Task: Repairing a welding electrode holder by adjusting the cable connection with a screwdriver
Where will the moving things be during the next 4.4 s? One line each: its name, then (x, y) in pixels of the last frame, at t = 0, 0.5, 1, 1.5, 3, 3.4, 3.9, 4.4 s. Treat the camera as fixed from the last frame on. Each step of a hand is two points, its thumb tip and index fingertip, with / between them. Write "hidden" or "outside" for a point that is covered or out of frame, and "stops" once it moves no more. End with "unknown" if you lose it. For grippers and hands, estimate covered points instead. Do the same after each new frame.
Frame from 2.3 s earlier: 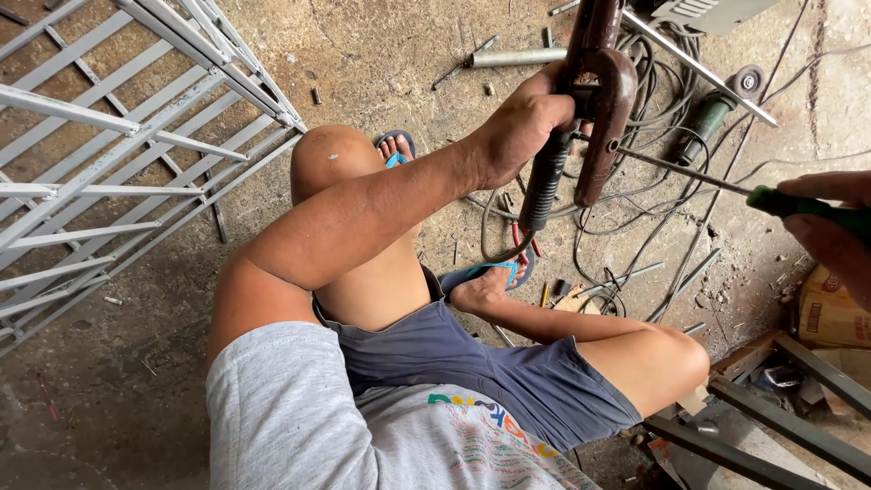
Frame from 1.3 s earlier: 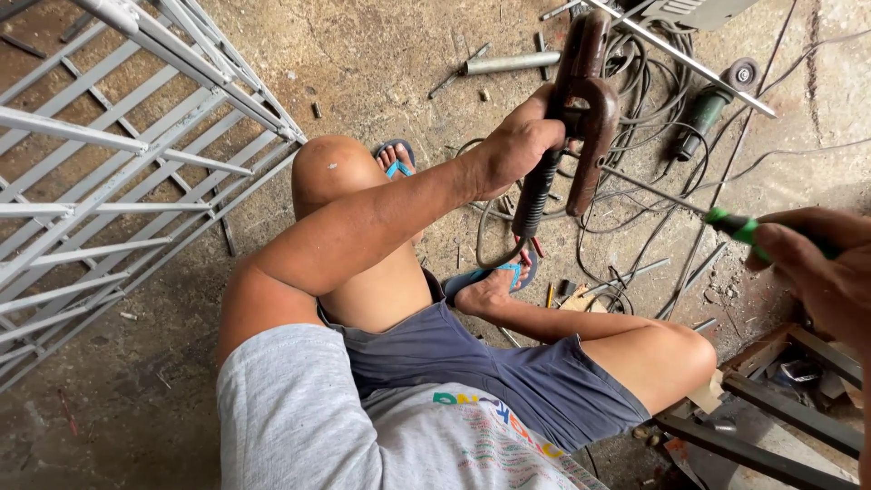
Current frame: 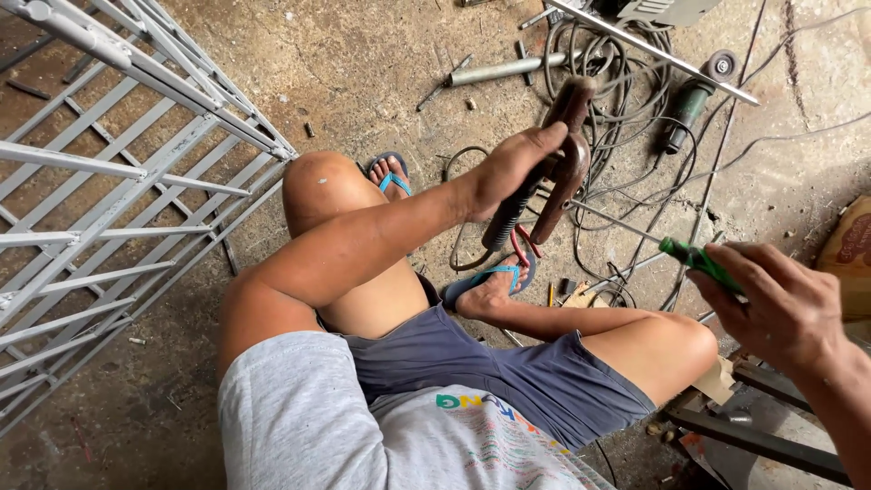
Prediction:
brown and black welding electrode holder: (550, 163) (549, 178) (542, 191) (543, 181) (547, 187) (540, 188) (541, 178) (537, 177)
green-handled screwdriver: (667, 246) (641, 276) (624, 287) (631, 282) (631, 283) (625, 282) stops
left hand: (561, 139)/(583, 162) (569, 158)/(573, 169) (568, 169)/(563, 184) (567, 164)/(564, 169) (569, 164)/(564, 180) (567, 165)/(553, 181) (566, 158)/(555, 170) (559, 152)/(549, 161)
right hand: (697, 271)/(710, 250) (655, 293)/(672, 290) (639, 302)/(648, 289) (651, 309)/(669, 293) (648, 312)/(671, 296) (656, 306)/(666, 287) (660, 312)/(679, 287) (656, 314)/(673, 287)

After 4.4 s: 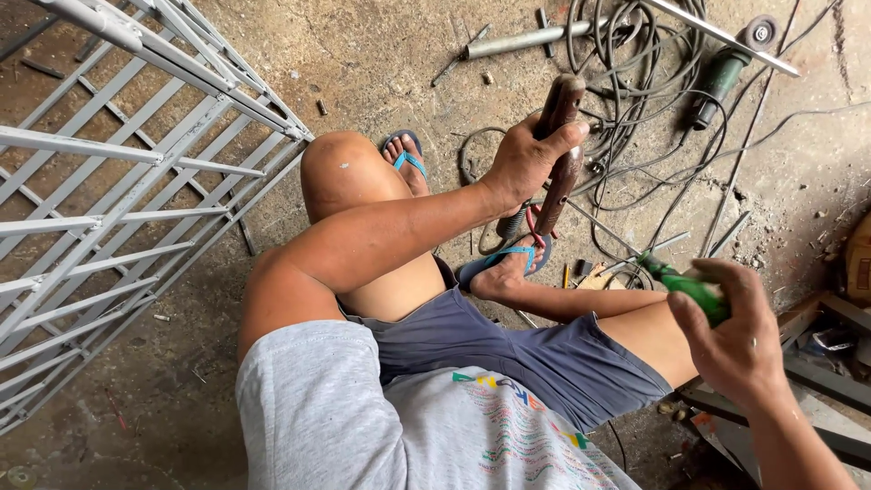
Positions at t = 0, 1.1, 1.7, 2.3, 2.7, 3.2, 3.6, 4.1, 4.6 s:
brown and black welding electrode holder: (557, 157) (558, 158) (556, 155) (555, 139) (566, 133) (560, 133) (564, 138) (650, 140) (711, 128)
green-handled screwdriver: (645, 260) (650, 256) (650, 255) (661, 222) (562, 209) stops
left hand: (582, 130)/(570, 139) (584, 132)/(573, 146) (582, 129)/(573, 143) (576, 93)/(578, 118) (579, 60)/(600, 103) (571, 68)/(587, 101) (568, 67)/(581, 104) (660, 75)/(667, 84) (751, 66)/(760, 75)
right hand: (678, 299)/(698, 272) (668, 294)/(694, 273) (676, 291)/(700, 276) (664, 239)/(659, 236) (593, 173)/(595, 161) (575, 168)/(581, 158) (581, 168)/(580, 166) (668, 159)/(656, 173) (717, 152)/(701, 156)

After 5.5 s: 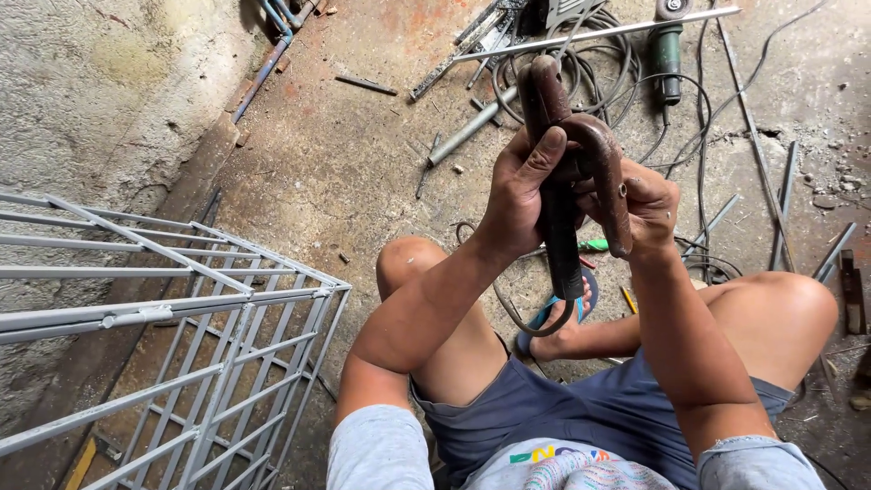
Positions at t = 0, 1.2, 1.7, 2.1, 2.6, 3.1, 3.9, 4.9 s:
brown and black welding electrode holder: (569, 170) (557, 162) (546, 167) (548, 169) (550, 179) (551, 184) (544, 190) (540, 189)
left hand: (564, 126)/(573, 124) (545, 132)/(560, 117) (532, 114)/(552, 130) (531, 119)/(550, 132) (536, 129)/(560, 152) (562, 126)/(569, 142) (555, 130)/(564, 145) (546, 132)/(554, 150)
right hand: (575, 206)/(587, 202) (568, 232)/(555, 205) (540, 228)/(551, 243) (546, 235)/(557, 201) (595, 217)/(589, 195) (563, 222)/(575, 213) (555, 219)/(562, 214) (556, 223)/(564, 218)

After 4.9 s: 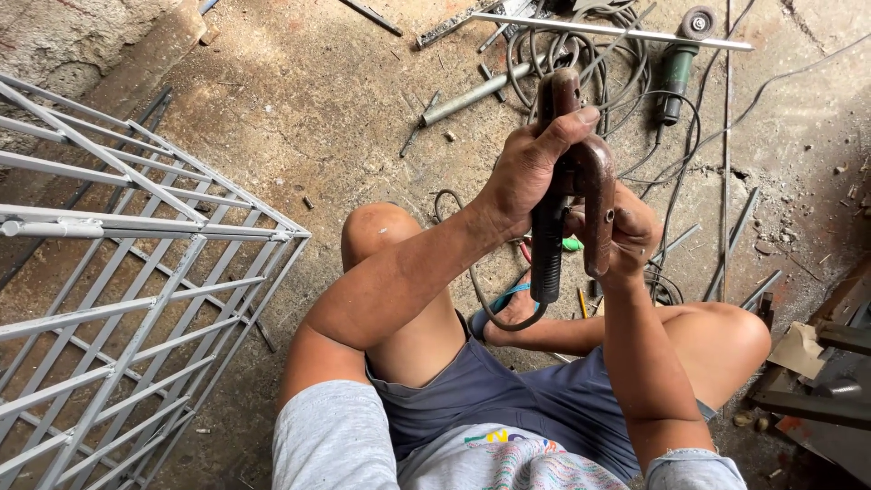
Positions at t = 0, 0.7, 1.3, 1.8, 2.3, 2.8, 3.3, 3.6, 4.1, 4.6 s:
brown and black welding electrode holder: (566, 180) (565, 183) (561, 183) (553, 181) (506, 159) (506, 148) (528, 174) (527, 173) (511, 186) (531, 195)
green-handled screwdriver: (568, 244) (568, 244) (568, 244) (568, 244) (596, 225) (613, 213) (794, 239) (792, 224) (754, 221) (721, 253)
left hand: (599, 119)/(594, 141) (605, 123)/(600, 151) (601, 126)/(594, 153) (574, 119)/(578, 142) (508, 92)/(534, 138) (513, 81)/(541, 124) (544, 122)/(561, 141) (531, 128)/(577, 102) (533, 129)/(557, 165) (560, 141)/(569, 175)
right hand: (569, 219)/(578, 215) (559, 222)/(573, 206) (558, 224)/(571, 211) (564, 202)/(563, 202) (561, 257)/(561, 234) (614, 218)/(620, 215) (861, 268)/outside (863, 236)/(869, 187) (828, 230)/(830, 186) (796, 270)/(822, 236)

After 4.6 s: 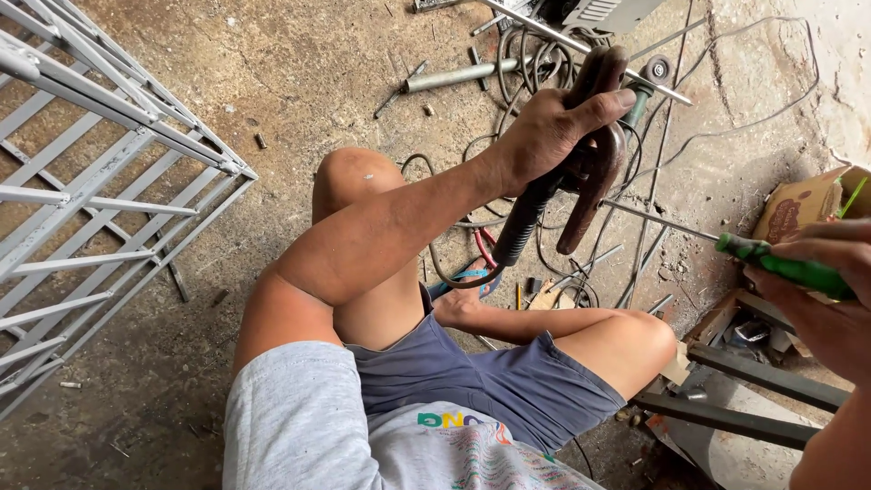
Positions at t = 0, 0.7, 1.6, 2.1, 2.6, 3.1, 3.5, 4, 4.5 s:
brown and black welding electrode holder: (573, 157) (570, 169) (553, 166) (552, 166) (552, 160) (548, 174) (548, 190) (548, 175) (549, 176)
green-handled screwdriver: (724, 242) (700, 256) (673, 257) (672, 259) (665, 260) (663, 267) (660, 273) (659, 264) (692, 260)
left hand: (627, 105)/(611, 146) (620, 116)/(614, 152) (597, 113)/(574, 144) (600, 113)/(581, 149) (602, 111)/(571, 141) (594, 128)/(573, 153) (598, 150)/(572, 167) (608, 118)/(579, 147) (593, 127)/(572, 150)
right hand: (756, 272)/(785, 246) (749, 263)/(746, 241) (707, 297)/(739, 278) (705, 298)/(730, 277) (692, 289)/(717, 274) (690, 298)/(699, 280) (700, 280)/(692, 272) (688, 279)/(673, 295) (694, 291)/(716, 269)

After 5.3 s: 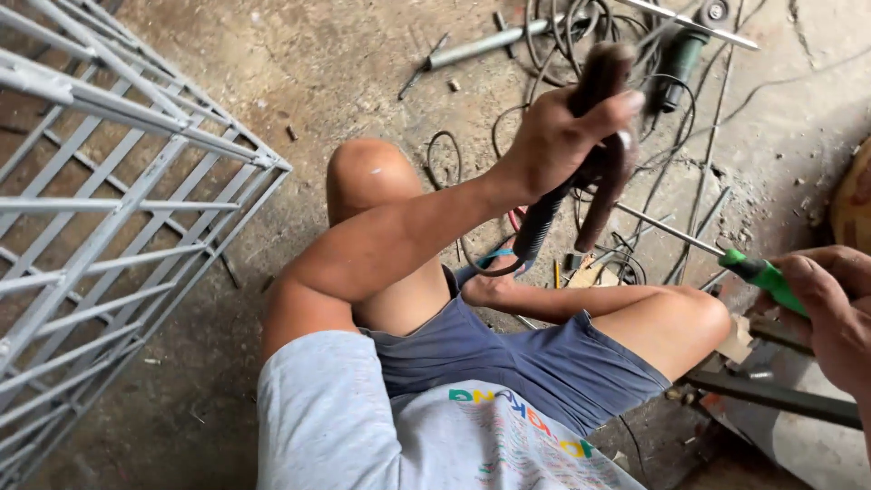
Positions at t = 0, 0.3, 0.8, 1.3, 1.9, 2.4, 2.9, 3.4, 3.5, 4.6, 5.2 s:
brown and black welding electrode holder: (589, 157) (587, 142) (580, 140) (570, 146) (563, 148) (560, 155) (571, 164) (563, 180) (572, 185) (559, 163) (533, 148)
green-handled screwdriver: (729, 259) (762, 253) (757, 242) (731, 258) (733, 253) (721, 257) (710, 283) (701, 283) (717, 281) (746, 241) (653, 257)
left hand: (637, 110)/(629, 135) (633, 93)/(613, 135) (625, 86)/(614, 130) (612, 92)/(593, 121) (604, 98)/(580, 119) (600, 111)/(572, 129) (613, 127)/(583, 144) (607, 146)/(600, 157) (614, 156)/(600, 168) (596, 121)/(585, 137) (543, 53)/(577, 89)
right hand: (789, 257)/(771, 273) (791, 289)/(813, 268) (817, 285)/(829, 264) (755, 295)/(786, 291) (766, 299)/(803, 273) (750, 301)/(787, 263) (746, 303)/(737, 298) (718, 334)/(706, 295) (720, 301)/(726, 286) (761, 258)/(755, 240) (565, 210)/(576, 192)

